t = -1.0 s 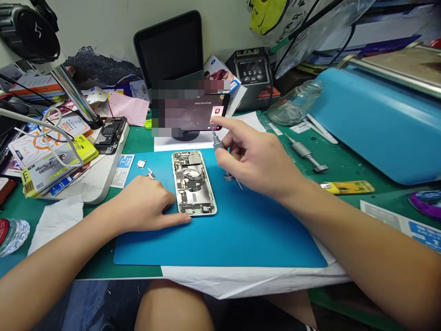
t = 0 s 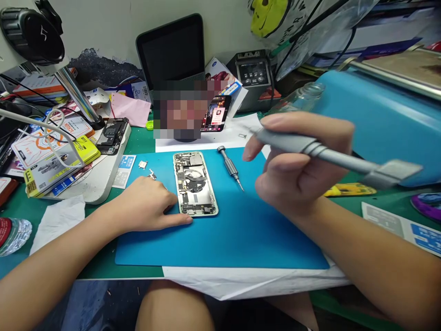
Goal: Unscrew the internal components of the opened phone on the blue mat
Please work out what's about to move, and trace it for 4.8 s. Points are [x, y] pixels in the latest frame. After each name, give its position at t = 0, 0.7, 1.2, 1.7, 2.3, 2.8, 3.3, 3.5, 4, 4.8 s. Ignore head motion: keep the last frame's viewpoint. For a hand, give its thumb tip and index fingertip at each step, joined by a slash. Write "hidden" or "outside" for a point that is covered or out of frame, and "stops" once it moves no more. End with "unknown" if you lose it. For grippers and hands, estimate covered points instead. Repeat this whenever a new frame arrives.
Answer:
light grey precision screwdriver: [317, 151] [276, 141] [257, 141] [221, 170] [197, 191] [197, 192] [194, 198] stops
right hand: [281, 164]/[260, 125] [244, 156]/[246, 120] [232, 160]/[290, 92] [212, 183]/[227, 147] [193, 203]/[188, 180] [193, 204]/[187, 183] [193, 208]/[184, 195] [191, 210]/[184, 195] [194, 208]/[185, 191] [197, 203]/[184, 190]

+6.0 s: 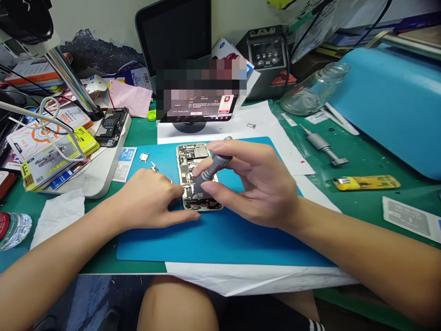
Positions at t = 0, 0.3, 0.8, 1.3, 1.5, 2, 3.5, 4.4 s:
light grey precision screwdriver: [209, 172] [218, 160] [234, 145] [239, 131] [229, 151] [230, 166] [231, 146] [231, 146]
dark grey precision screwdriver: [235, 152] [235, 152] [235, 152] [235, 152] hidden hidden [207, 178] [194, 185]
left hand: [196, 213]/[166, 205] [192, 192]/[187, 186] [172, 175]/[170, 175] [166, 165]/[173, 160] [171, 165]/[176, 161] [180, 172]/[178, 174] [196, 213]/[160, 209] [198, 213]/[162, 209]
right hand: [206, 185]/[207, 152] [211, 176]/[228, 132] [222, 160]/[251, 113] [229, 136]/[224, 109] [223, 148]/[210, 131] [220, 147]/[211, 138] [206, 184]/[206, 170] [191, 198]/[187, 184]

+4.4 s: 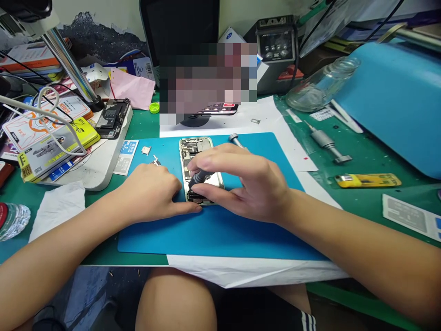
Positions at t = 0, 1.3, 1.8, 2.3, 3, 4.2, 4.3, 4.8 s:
dark grey precision screwdriver: [199, 177] [198, 176] [195, 177] [198, 177] [200, 172] [220, 154] stops
left hand: [199, 207]/[163, 202] [197, 205]/[163, 203] [198, 204]/[164, 202] [199, 204]/[163, 203] [199, 206]/[162, 203] [187, 183]/[181, 186] stops
right hand: [194, 190]/[193, 175] [196, 186]/[193, 171] [194, 186]/[190, 169] [196, 187]/[194, 172] [203, 183]/[194, 165] [209, 169]/[237, 127] [209, 169]/[239, 125] [209, 169]/[245, 124]

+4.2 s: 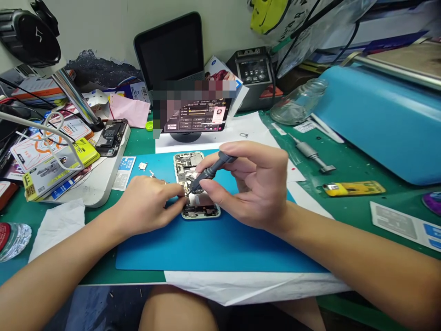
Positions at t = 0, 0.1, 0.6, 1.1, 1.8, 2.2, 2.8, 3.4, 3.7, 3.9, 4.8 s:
dark grey precision screwdriver: [209, 172] [208, 172] [209, 172] [197, 183] [191, 194] [189, 194] [197, 181] [204, 173] [212, 165] [212, 164] [202, 184]
left hand: [183, 198]/[178, 201] [185, 199]/[180, 200] [183, 197]/[179, 199] [178, 187]/[173, 195] [195, 218]/[170, 212] [196, 214]/[165, 214] [172, 198]/[178, 196] [183, 199]/[182, 199] [176, 188]/[172, 190] [170, 185]/[166, 186] [190, 222]/[162, 215]
right hand: [201, 185]/[215, 155] [201, 186]/[216, 153] [201, 186]/[221, 153] [195, 198]/[196, 168] [189, 204]/[182, 192] [191, 202]/[183, 187] [194, 195]/[197, 168] [197, 189]/[205, 158] [204, 181]/[225, 146] [204, 179]/[222, 145] [198, 201]/[195, 174]

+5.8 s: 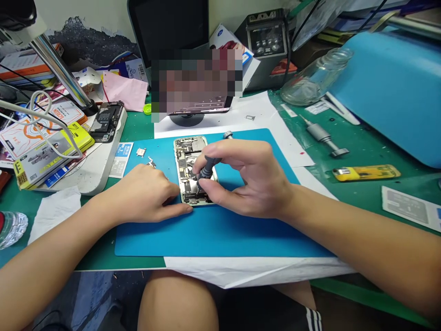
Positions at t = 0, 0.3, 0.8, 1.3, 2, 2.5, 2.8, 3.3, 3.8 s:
dark grey precision screwdriver: [207, 169] [206, 175] [206, 177] [207, 179] [209, 176] [208, 177] [208, 177] [209, 174] [207, 173]
left hand: [190, 208]/[159, 205] [189, 208]/[160, 205] [187, 207]/[159, 206] [188, 206]/[162, 207] [187, 207]/[161, 207] [188, 209]/[163, 207] [189, 209]/[164, 206] [190, 207]/[164, 205] [179, 203]/[163, 206]
right hand: [202, 182]/[197, 162] [203, 186]/[197, 167] [204, 186]/[195, 169] [200, 191]/[199, 180] [204, 184]/[202, 178] [205, 185]/[204, 171] [206, 185]/[205, 171] [209, 182]/[205, 167] [206, 182]/[199, 165]

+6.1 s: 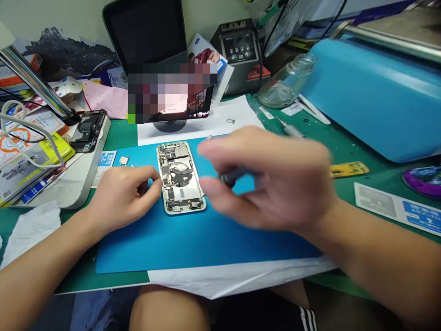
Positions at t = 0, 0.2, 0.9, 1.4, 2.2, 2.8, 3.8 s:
light grey precision screwdriver: hidden hidden [222, 160] [214, 140] [206, 155] [177, 175] [183, 158]
dark grey precision screwdriver: hidden [215, 153] [210, 166] [210, 166] [210, 166] hidden hidden
left hand: [160, 181]/[156, 189] [158, 181]/[156, 190] [159, 186]/[157, 194] [160, 187]/[159, 195] [179, 224]/[149, 209] [139, 166]/[141, 187] [160, 176]/[161, 172]

